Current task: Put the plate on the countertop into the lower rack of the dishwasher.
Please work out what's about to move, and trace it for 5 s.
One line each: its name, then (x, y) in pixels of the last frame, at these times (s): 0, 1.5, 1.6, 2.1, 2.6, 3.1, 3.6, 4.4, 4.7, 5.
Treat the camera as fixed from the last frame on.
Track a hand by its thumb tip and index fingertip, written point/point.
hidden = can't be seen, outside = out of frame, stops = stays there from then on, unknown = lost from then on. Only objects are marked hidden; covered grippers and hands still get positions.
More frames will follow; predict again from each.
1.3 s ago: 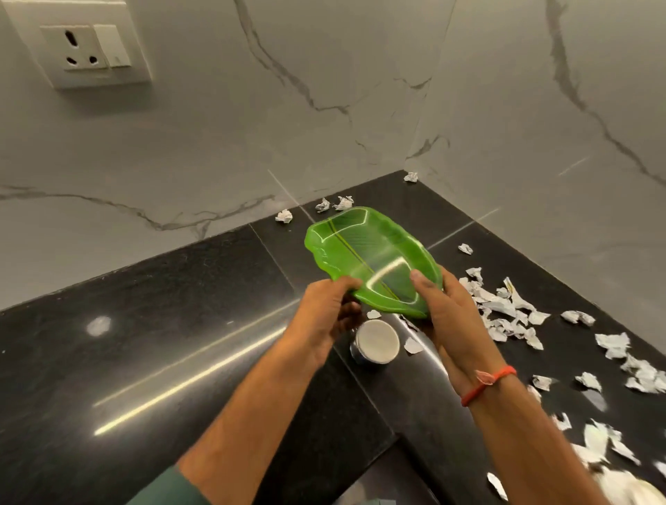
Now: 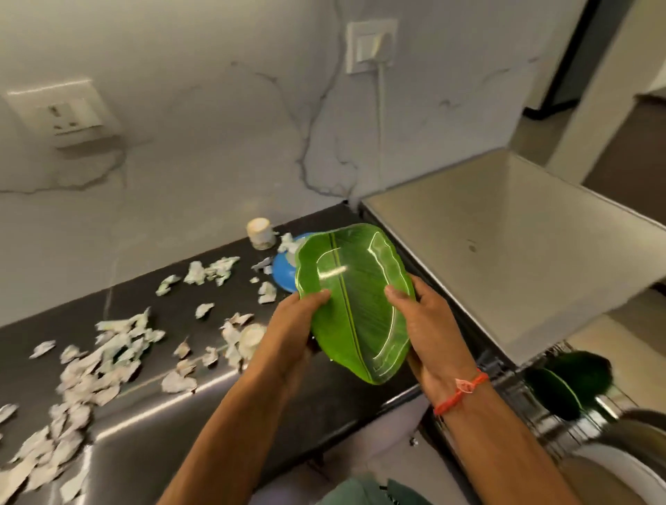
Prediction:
green leaf-shaped plate: (354, 300) outside outside outside (618, 409) (568, 401) (542, 395) (558, 382) (563, 381) (565, 378)
left hand: (327, 295)/(337, 290) outside outside outside (597, 385)/(611, 392) (549, 382)/(560, 377) (536, 380)/(538, 376) (544, 364)/(551, 365) (549, 362)/(557, 364) (550, 361)/(560, 363)
right hand: (385, 289)/(378, 276) outside outside outside outside/(658, 412) (595, 428)/(604, 410) (566, 422)/(570, 410) (590, 402)/(586, 401) (593, 399)/(589, 399) (595, 395)/(593, 397)

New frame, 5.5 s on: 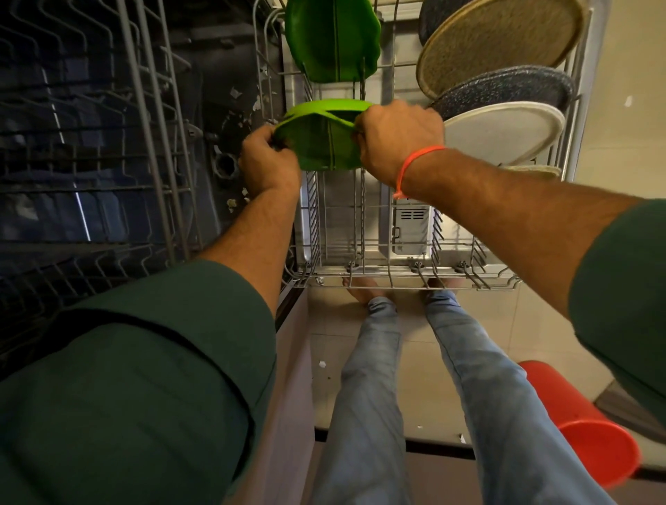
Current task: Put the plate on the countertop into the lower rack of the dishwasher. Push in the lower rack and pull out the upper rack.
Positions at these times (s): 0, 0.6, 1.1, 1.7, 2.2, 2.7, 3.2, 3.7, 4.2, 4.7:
green leaf-shaped plate: (318, 141) (327, 150) stops
left hand: (278, 151)/(289, 134) (293, 155)/(299, 137) (291, 160)/(288, 138) (325, 184)/(271, 147) (365, 248)/(298, 219) (432, 285)/(359, 283) (548, 375)/(466, 359) (656, 364)/(565, 353) (641, 264)/(612, 254) (560, 269)/(559, 261)
right hand: (363, 131)/(365, 125) (368, 156)/(371, 145) (364, 162)/(362, 132) (368, 179)/(387, 102) (411, 228)/(443, 145) (478, 258)/(486, 177) (545, 335)/(532, 260) outside outside (645, 7)/(614, 61)

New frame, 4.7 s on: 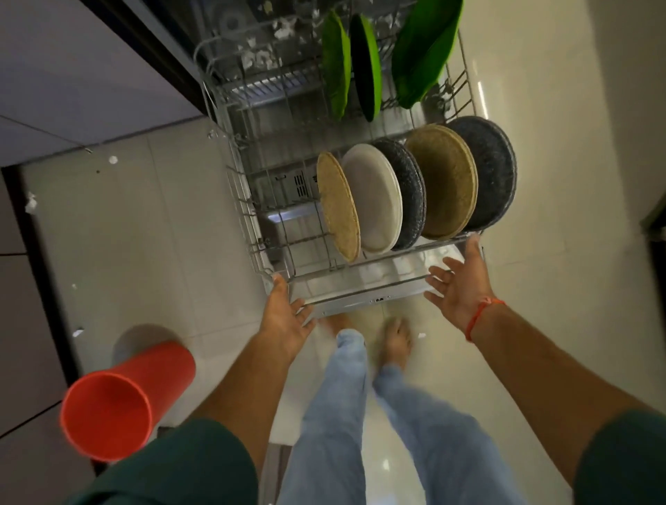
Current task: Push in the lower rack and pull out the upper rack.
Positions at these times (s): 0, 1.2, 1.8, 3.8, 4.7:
lower dishwasher rack: (343, 141) (337, 92) (320, 14) outside outside
left hand: (282, 275)/(290, 288) (280, 201)/(311, 227) (261, 116)/(295, 148) outside outside
right hand: (469, 232)/(439, 255) (452, 155)/(424, 198) (425, 62)/(406, 113) outside outside

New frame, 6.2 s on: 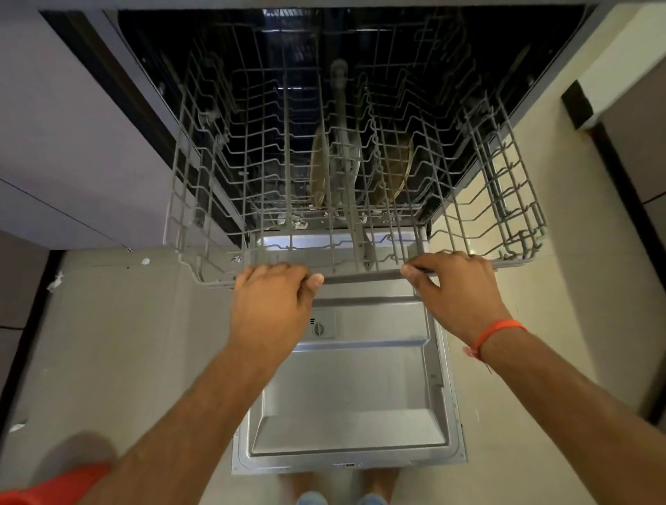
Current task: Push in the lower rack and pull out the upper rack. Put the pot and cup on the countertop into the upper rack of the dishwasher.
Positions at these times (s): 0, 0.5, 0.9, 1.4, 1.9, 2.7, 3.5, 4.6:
upper dishwasher rack: (352, 161) (354, 209) (357, 244) (375, 231) stops
left hand: (317, 274)/(308, 284) (319, 341)/(311, 355) (322, 401)/(317, 411) (338, 427)/(326, 380) unknown
right hand: (407, 262)/(404, 268) (417, 338)/(413, 336) (429, 394)/(421, 393) (423, 406)/(419, 364) unknown

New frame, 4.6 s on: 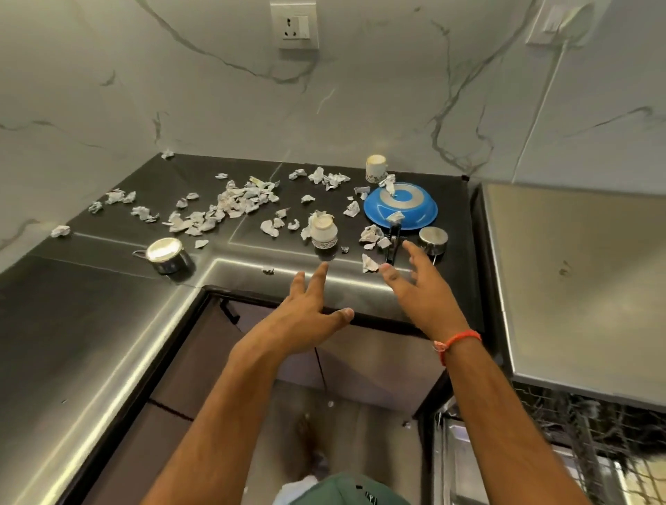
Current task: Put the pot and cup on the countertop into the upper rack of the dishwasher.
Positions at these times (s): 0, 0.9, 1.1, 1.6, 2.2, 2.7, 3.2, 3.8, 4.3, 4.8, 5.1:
blue frying pan: (401, 206) (401, 206) (395, 207) (396, 205) (414, 181) (467, 193) (581, 282) outside outside (641, 482) (597, 453)
left hand: (352, 310)/(326, 258) (346, 220)/(343, 194) (345, 209)/(342, 188) (337, 207)/(337, 192) (349, 193)/(350, 182) (413, 178)/(412, 182) (530, 255)/(550, 259) outside outside outside outside
right hand: (383, 261)/(402, 235) (371, 222)/(403, 216) (379, 229)/(407, 222) (379, 231)/(406, 211) (391, 214)/(418, 185) (454, 232)/(498, 204) (577, 347)/(655, 332) outside outside outside outside

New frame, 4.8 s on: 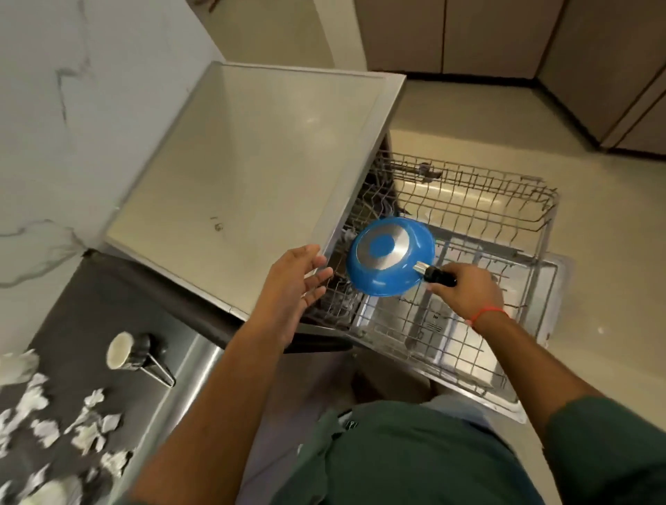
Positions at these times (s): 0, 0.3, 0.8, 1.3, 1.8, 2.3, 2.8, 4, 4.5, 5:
blue frying pan: (390, 256) (375, 262) (381, 265) (383, 276) (388, 273) (365, 280) stops
small steel cup with long wire handle: (128, 351) (128, 351) (128, 351) (128, 351) (128, 351) (128, 351) (128, 351) (118, 361) (161, 361) (319, 315)
left hand: (314, 247)/(324, 249) (323, 252)/(334, 255) (342, 254)/(351, 256) (363, 261)/(373, 265) (362, 268)/(356, 263) (287, 286)/(282, 273) (110, 395)/(110, 376) (34, 498)/(36, 488) (117, 407)/(125, 386) (262, 354)/(268, 335)
right hand: (429, 283)/(437, 280) (411, 278)/(417, 273) (422, 284)/(423, 275) (427, 297)/(434, 285) (423, 275)/(432, 259) (376, 249)/(386, 221) (187, 349)/(189, 312) (108, 386)/(98, 346) (146, 397)/(138, 341) (306, 352)/(307, 294)

